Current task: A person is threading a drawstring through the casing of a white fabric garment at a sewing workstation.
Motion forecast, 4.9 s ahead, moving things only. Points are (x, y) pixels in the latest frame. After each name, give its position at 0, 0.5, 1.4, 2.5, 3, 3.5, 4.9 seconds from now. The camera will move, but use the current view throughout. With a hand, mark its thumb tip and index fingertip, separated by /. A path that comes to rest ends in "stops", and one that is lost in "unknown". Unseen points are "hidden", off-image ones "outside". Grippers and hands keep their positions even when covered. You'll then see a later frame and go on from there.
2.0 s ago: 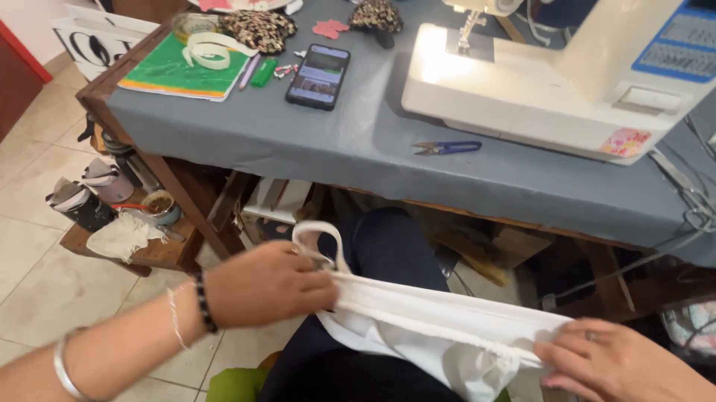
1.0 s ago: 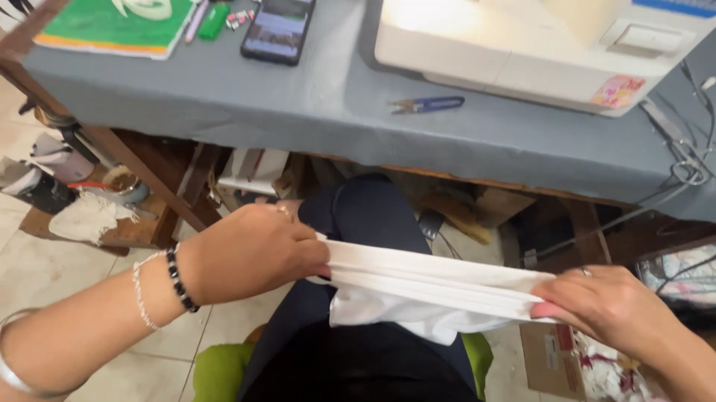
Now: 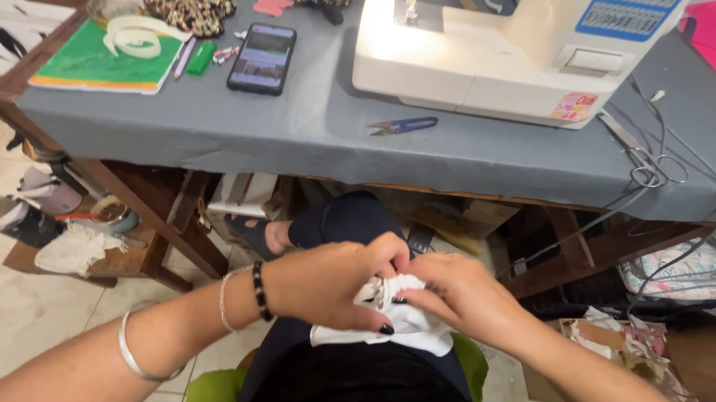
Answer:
white fabric garment with drawstring: (398, 315) (391, 319) (404, 313) (408, 304) (408, 308) (408, 310) (396, 300)
left hand: (381, 330)/(394, 271) (384, 294)/(393, 304) (310, 297)/(329, 301) (396, 325)/(409, 319) (391, 324)/(405, 319) (393, 330)/(407, 324) (411, 346)/(422, 344)
right hand: (400, 298)/(406, 291) (434, 295)/(417, 290) (484, 296)/(475, 298) (437, 298)/(431, 297) (432, 320)/(429, 318) (434, 319)/(430, 324) (443, 347)/(423, 326)

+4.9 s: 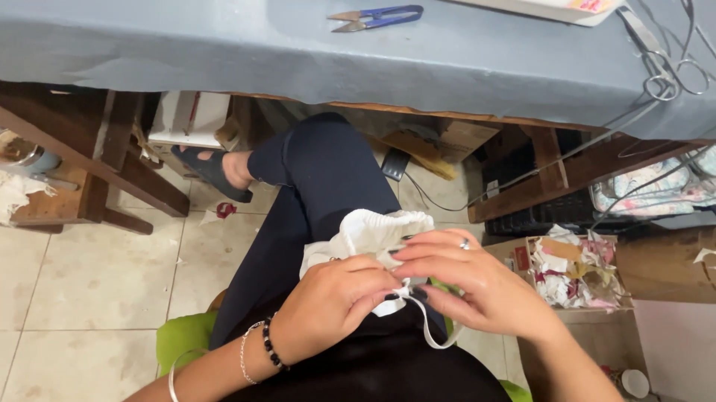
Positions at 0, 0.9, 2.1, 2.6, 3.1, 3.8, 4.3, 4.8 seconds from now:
white fabric garment with drawstring: (369, 243) (390, 273) (387, 264) (371, 257) (381, 254) (376, 249) (369, 240) (367, 240)
left hand: (386, 291)/(398, 288) (358, 310)/(333, 302) (326, 237)/(327, 247) (333, 251)/(327, 248) (348, 231)/(331, 237) (336, 246)/(333, 238) (248, 185)/(254, 211) (186, 219)/(182, 224)
right hand: (421, 292)/(400, 272) (439, 316)/(430, 315) (440, 259)/(447, 257) (409, 249)/(410, 248) (442, 245)/(443, 243) (420, 235)/(420, 215) (467, 249)/(467, 237) (515, 252)/(520, 240)

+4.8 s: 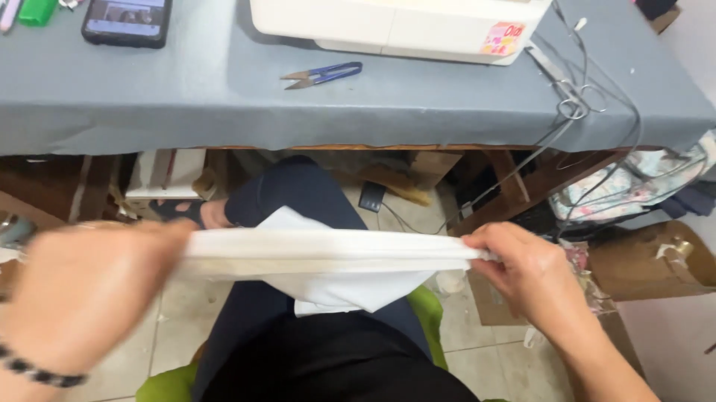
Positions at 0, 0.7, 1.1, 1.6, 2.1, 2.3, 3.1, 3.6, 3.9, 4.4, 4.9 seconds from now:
white fabric garment with drawstring: (333, 262) (336, 278) (358, 281) (336, 271) (345, 279) (339, 273) (347, 212) (331, 298) (316, 271) (324, 257) (321, 248)
left hand: (160, 262)/(157, 267) (286, 264)/(288, 241) (355, 237)/(343, 242) (213, 235)/(221, 240) (282, 258)/(242, 253) (272, 246)/(275, 243) (94, 220)/(97, 184) (223, 257)/(224, 236) (247, 225)/(244, 209) (305, 221)/(306, 207) (275, 207)/(270, 219)
right hand: (470, 259)/(471, 247) (384, 239)/(382, 228) (393, 248)/(406, 241) (452, 241)/(463, 251) (444, 250)/(455, 252) (410, 253)/(440, 250) (553, 217)/(541, 172) (419, 238)/(392, 218) (367, 215)/(355, 199) (334, 207)/(335, 210) (372, 202)/(372, 207)

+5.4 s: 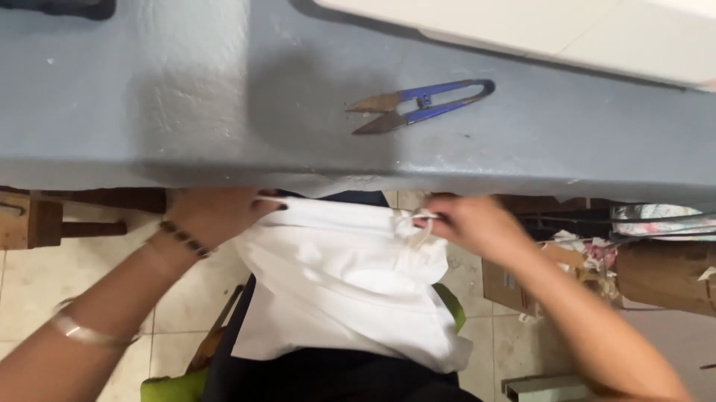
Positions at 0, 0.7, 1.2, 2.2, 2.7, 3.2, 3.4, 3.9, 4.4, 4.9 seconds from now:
white fabric garment with drawstring: (349, 285) (371, 301) (369, 298) (367, 301) (350, 277) (382, 381) (364, 395) outside outside outside
left hand: (283, 209)/(276, 197) (391, 279)/(392, 268) (349, 270)/(333, 271) (343, 266)/(354, 267) (386, 341)/(365, 337) outside outside outside outside (253, 395)/outside
right hand: (427, 231)/(424, 227) (426, 284)/(408, 270) (437, 259)/(428, 257) (387, 278)/(376, 265) (385, 343)/(400, 321) (542, 392)/(537, 357) outside/(507, 387) outside outside outside

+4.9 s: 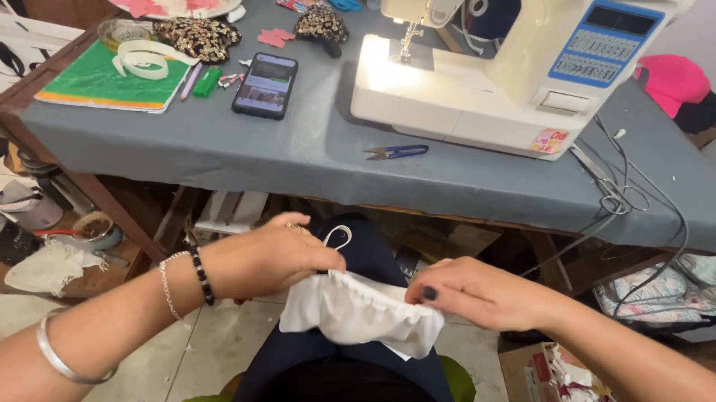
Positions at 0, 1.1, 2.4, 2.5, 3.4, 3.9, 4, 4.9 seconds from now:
white fabric garment with drawstring: (364, 313) (376, 357) (275, 332) (276, 330) (340, 267) (344, 261) (345, 265) (365, 294)
left hand: (308, 268)/(335, 283) (345, 313)/(315, 314) (321, 265)/(284, 263) (310, 252)/(272, 256) (187, 254)/(173, 265) (154, 243)/(160, 251) (185, 255)/(180, 266) (290, 374)/(322, 357)
right hand: (426, 296)/(410, 308) (482, 352)/(481, 345) (340, 349)/(329, 308) (330, 346)/(332, 339) (516, 249)/(490, 253) (520, 256)/(519, 242) (501, 257)/(497, 242) (437, 358)/(425, 349)

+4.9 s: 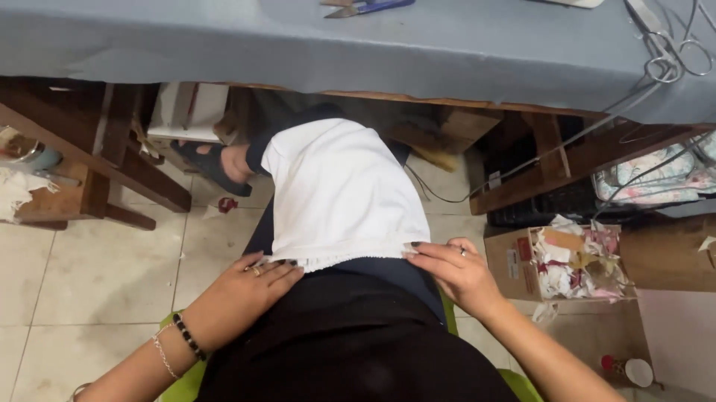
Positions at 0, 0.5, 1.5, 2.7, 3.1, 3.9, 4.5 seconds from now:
left hand: (271, 285)/(303, 267) (392, 250)/(395, 251) (340, 252)/(344, 249) (362, 226)/(371, 221) (332, 227)/(342, 223) (338, 213)/(341, 211) (322, 211)/(335, 198)
right hand: (426, 260)/(413, 252) (414, 246)/(419, 227) (438, 229)/(447, 216) (395, 244)/(413, 248) (408, 243)/(422, 246) (418, 252)/(430, 257) (410, 241)/(416, 212)

